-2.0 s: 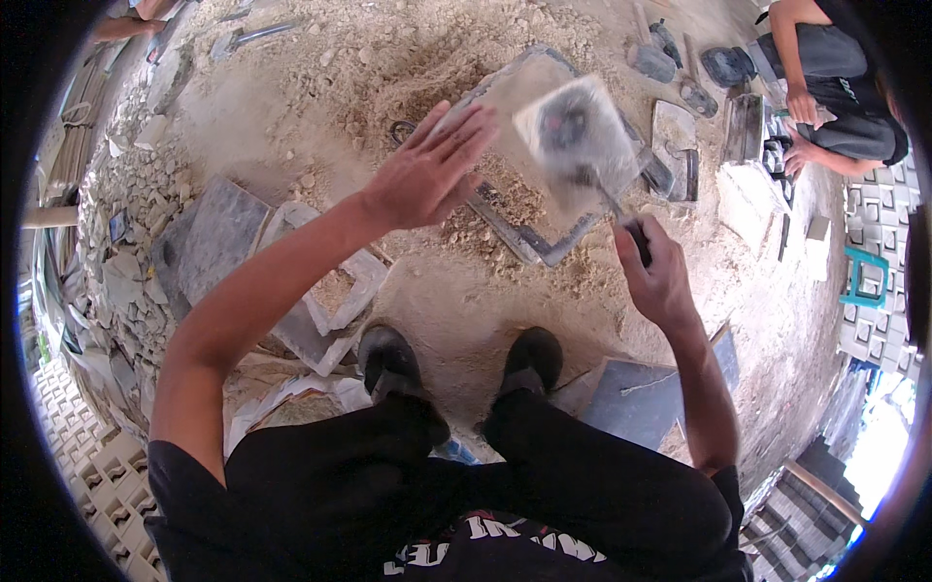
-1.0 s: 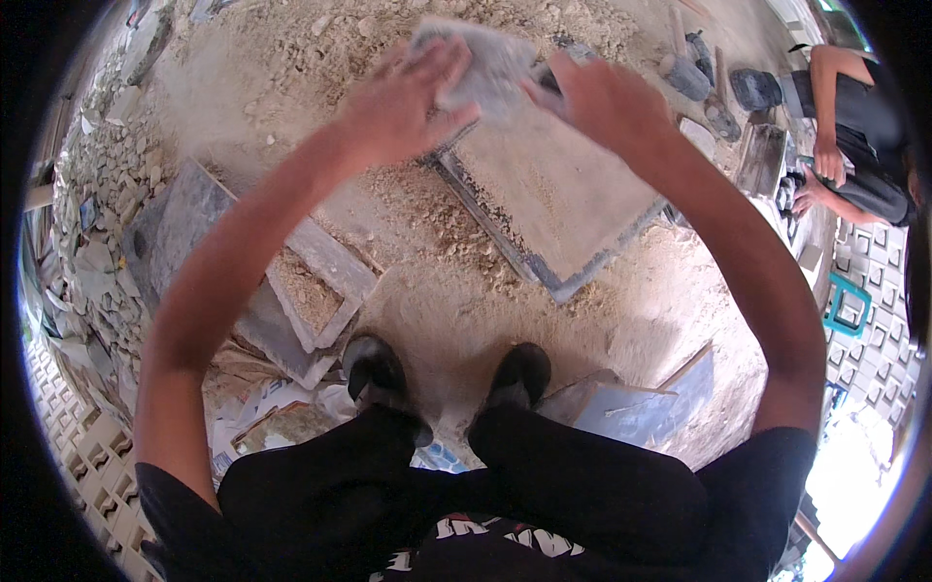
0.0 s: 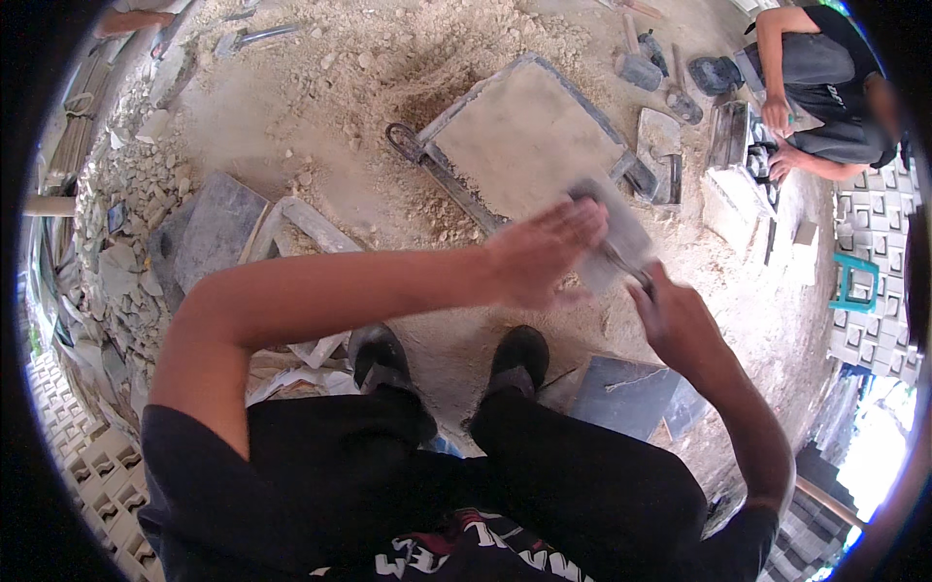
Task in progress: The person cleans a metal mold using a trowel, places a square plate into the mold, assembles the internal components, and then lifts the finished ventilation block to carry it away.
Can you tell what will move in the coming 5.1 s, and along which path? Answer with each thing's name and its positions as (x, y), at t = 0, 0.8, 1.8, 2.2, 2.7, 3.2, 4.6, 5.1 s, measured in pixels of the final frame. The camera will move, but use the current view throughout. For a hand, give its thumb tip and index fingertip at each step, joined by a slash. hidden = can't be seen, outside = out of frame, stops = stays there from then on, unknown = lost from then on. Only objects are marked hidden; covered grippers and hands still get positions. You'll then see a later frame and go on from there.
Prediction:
square-bladed metal trowel: (612, 244) (651, 317) (658, 266) (605, 190) (530, 205) (584, 218) (614, 305) (586, 245)
left hand: (586, 295)/(599, 221) (557, 325)/(591, 262) (540, 320)/(581, 279) (497, 304)/(529, 267) (504, 241)/(514, 173) (542, 257)/(551, 184) (579, 361)/(605, 274) (573, 313)/(581, 226)
right hand: (635, 293)/(644, 276) (678, 358)/(678, 343) (674, 311)/(675, 295) (635, 249)/(636, 231) (560, 254)/(559, 237) (619, 270)/(618, 248) (638, 338)/(641, 320) (603, 299)/(604, 276)

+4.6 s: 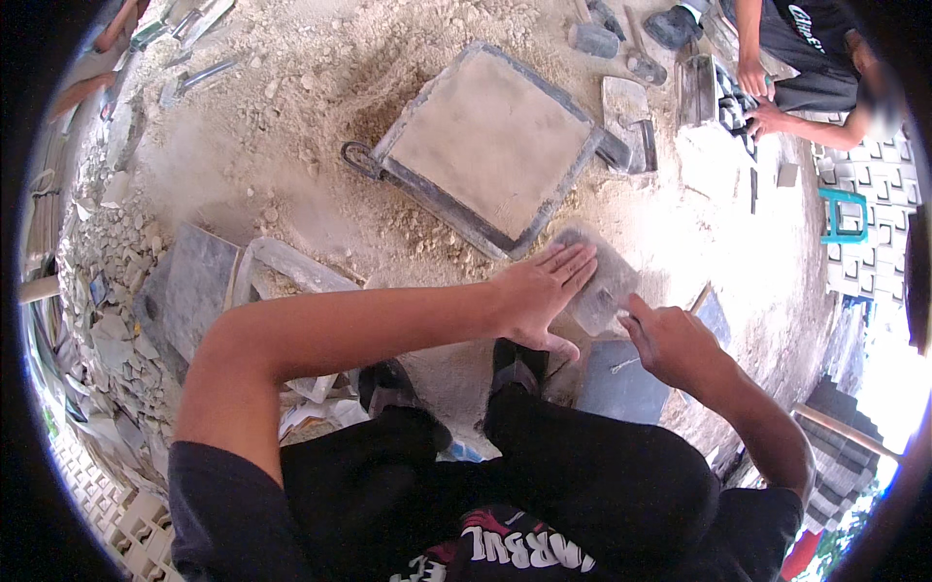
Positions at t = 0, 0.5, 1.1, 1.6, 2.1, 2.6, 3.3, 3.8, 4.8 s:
square-bladed metal trowel: (603, 288) (565, 231) (498, 70) (633, 262) (479, 38) (427, 78) (409, 95) (495, 65) (501, 23)
left hand: (577, 351)/(588, 258) (562, 302)/(556, 212) (516, 118)/(485, 54) (613, 297)/(609, 235) (388, 121)/(362, 81) (348, 89)/(326, 56) (327, 92)/(327, 63) (474, 90)/(468, 50) (410, 73)/(389, 45)
right hand: (632, 319)/(632, 299) (591, 283)/(588, 259) (517, 86)/(522, 81) (663, 294)/(664, 282) (502, 51)/(506, 41) (454, 103)/(454, 91) (447, 127)/(437, 107) (516, 74)/(521, 62) (530, 46)/(526, 36)

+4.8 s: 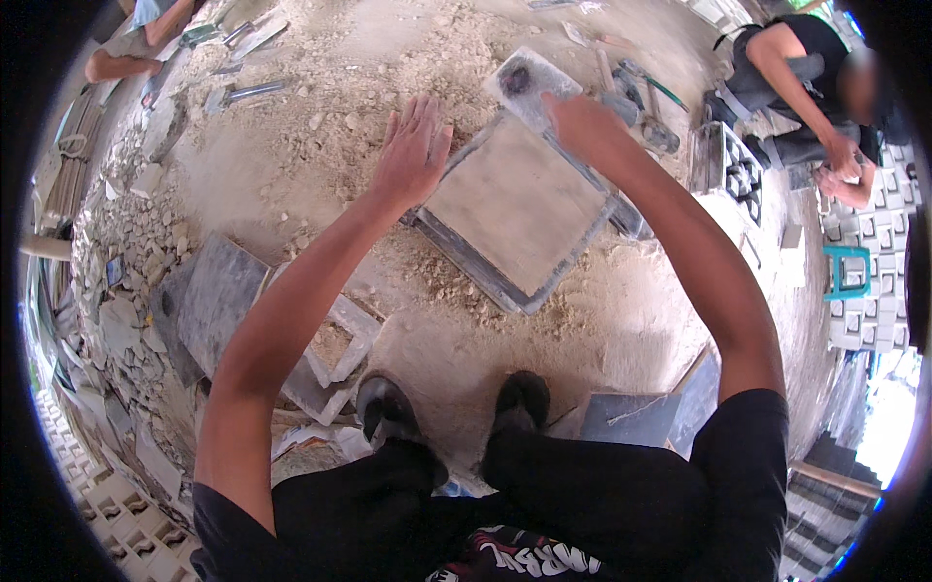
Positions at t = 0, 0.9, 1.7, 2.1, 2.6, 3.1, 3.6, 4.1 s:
square-bladed metal trowel: (534, 90) (431, 189) (583, 310) (547, 140) (646, 303) (545, 151) (641, 259) (527, 320)
left hand: (450, 131)/(432, 100) (415, 122)/(404, 93) (559, 347)/(572, 295) (560, 172)/(562, 154) (623, 317)/(633, 276) (544, 187)/(546, 145) (610, 318)/(635, 273) (517, 395)/(517, 327)
right hand: (559, 116)/(556, 105) (472, 193)/(462, 179) (608, 360)/(608, 338) (574, 181)/(575, 167) (675, 324)/(674, 304) (568, 178)/(568, 164) (658, 304)/(669, 300) (547, 368)/(564, 356)

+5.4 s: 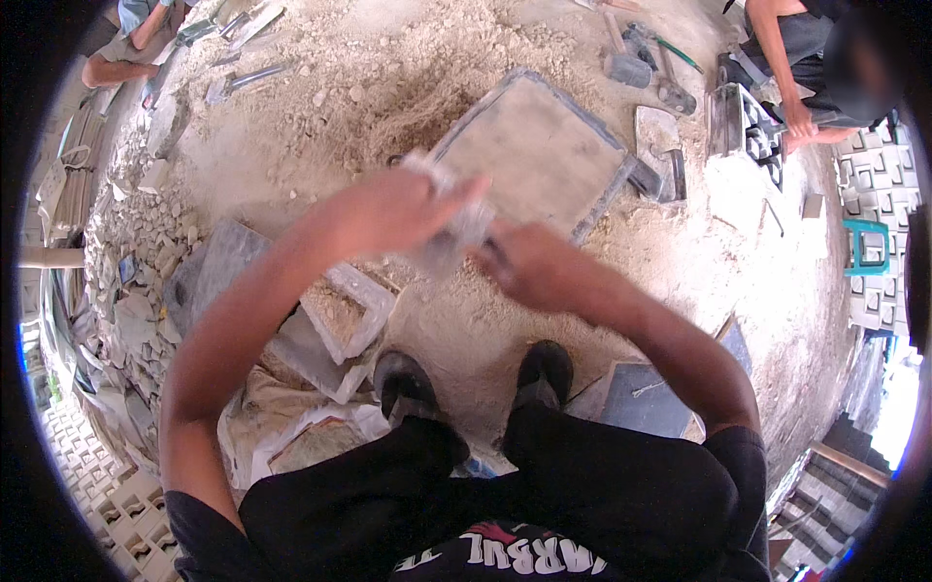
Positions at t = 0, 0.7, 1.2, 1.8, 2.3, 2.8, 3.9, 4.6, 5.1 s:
square-bladed metal trowel: (454, 226) (467, 309) (558, 169) (608, 206) (650, 213) (644, 249) stops
square metal block mold: (527, 163) (527, 163) (527, 163) (527, 163) (527, 163) (529, 169) (519, 138) (506, 177) (501, 199)
left hand: (487, 180)/(424, 209) (476, 346)/(453, 303) (545, 221)/(530, 169) (475, 157)/(442, 173) (472, 111)/(449, 101) (499, 75)/(479, 90) (395, 78)/(422, 87) (381, 121)/(410, 125) (350, 148)/(407, 129)
right hand: (474, 260)/(494, 254) (498, 346)/(514, 330) (562, 206)/(582, 214) (612, 272)/(623, 278) (641, 252)/(632, 275) (618, 160)/(618, 187) (614, 124)/(618, 151) (664, 174)/(623, 157) (616, 259)/(630, 182)

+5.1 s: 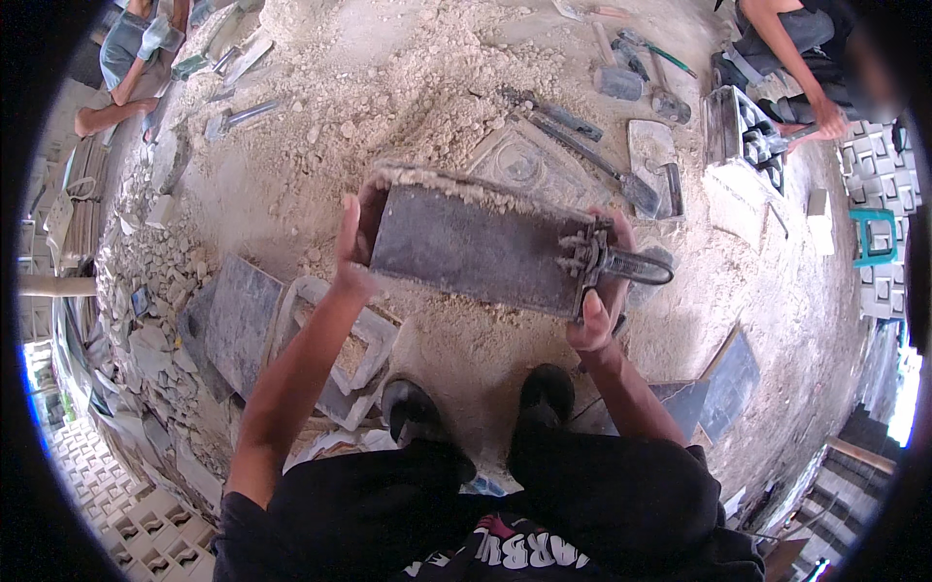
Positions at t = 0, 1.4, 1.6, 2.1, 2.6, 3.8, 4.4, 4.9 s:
square metal block mold: (484, 244) (551, 169) (544, 165) (526, 189) stops
gray square plate: (242, 317) (242, 317) (242, 317) (242, 317) (246, 318) (326, 371) (297, 350) (297, 350)
left hand: (342, 194)/(396, 171) (409, 134)/(437, 119) (398, 163)/(419, 148) (298, 240)/(308, 228) (229, 347)/(216, 358) (334, 407)/(320, 413) (338, 462)/(329, 442) (310, 461)/(320, 450)
right hand: (598, 297)/(617, 212) (672, 222)/(654, 194) (644, 250)/(627, 223) (483, 278)/(485, 262) (281, 266)/(300, 259) (371, 329)/(389, 302) (423, 457)/(449, 430) (584, 379)/(582, 383)

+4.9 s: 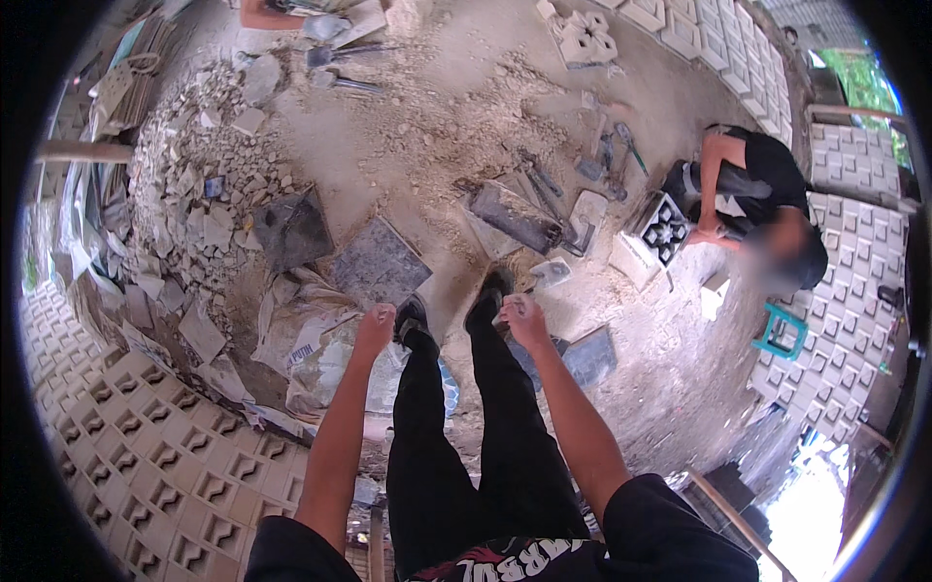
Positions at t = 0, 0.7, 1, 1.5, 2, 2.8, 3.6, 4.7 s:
square metal block mold: (510, 221) (510, 221) (504, 224) (498, 230) (496, 240) (383, 285) (369, 280) (368, 282)
left hand: (392, 309)/(389, 307) (464, 179)/(455, 193) (476, 184)/(464, 185) (467, 199)/(447, 206) (458, 222)/(443, 240) (367, 317)/(370, 334) (353, 308)/(366, 316) (348, 303)/(350, 308)
right hand: (506, 301)/(505, 303) (552, 218)/(556, 232) (525, 218)/(533, 232) (528, 228)/(532, 244) (530, 242)/(536, 254) (418, 252)/(434, 257) (399, 250)/(415, 245) (391, 246)/(402, 244)

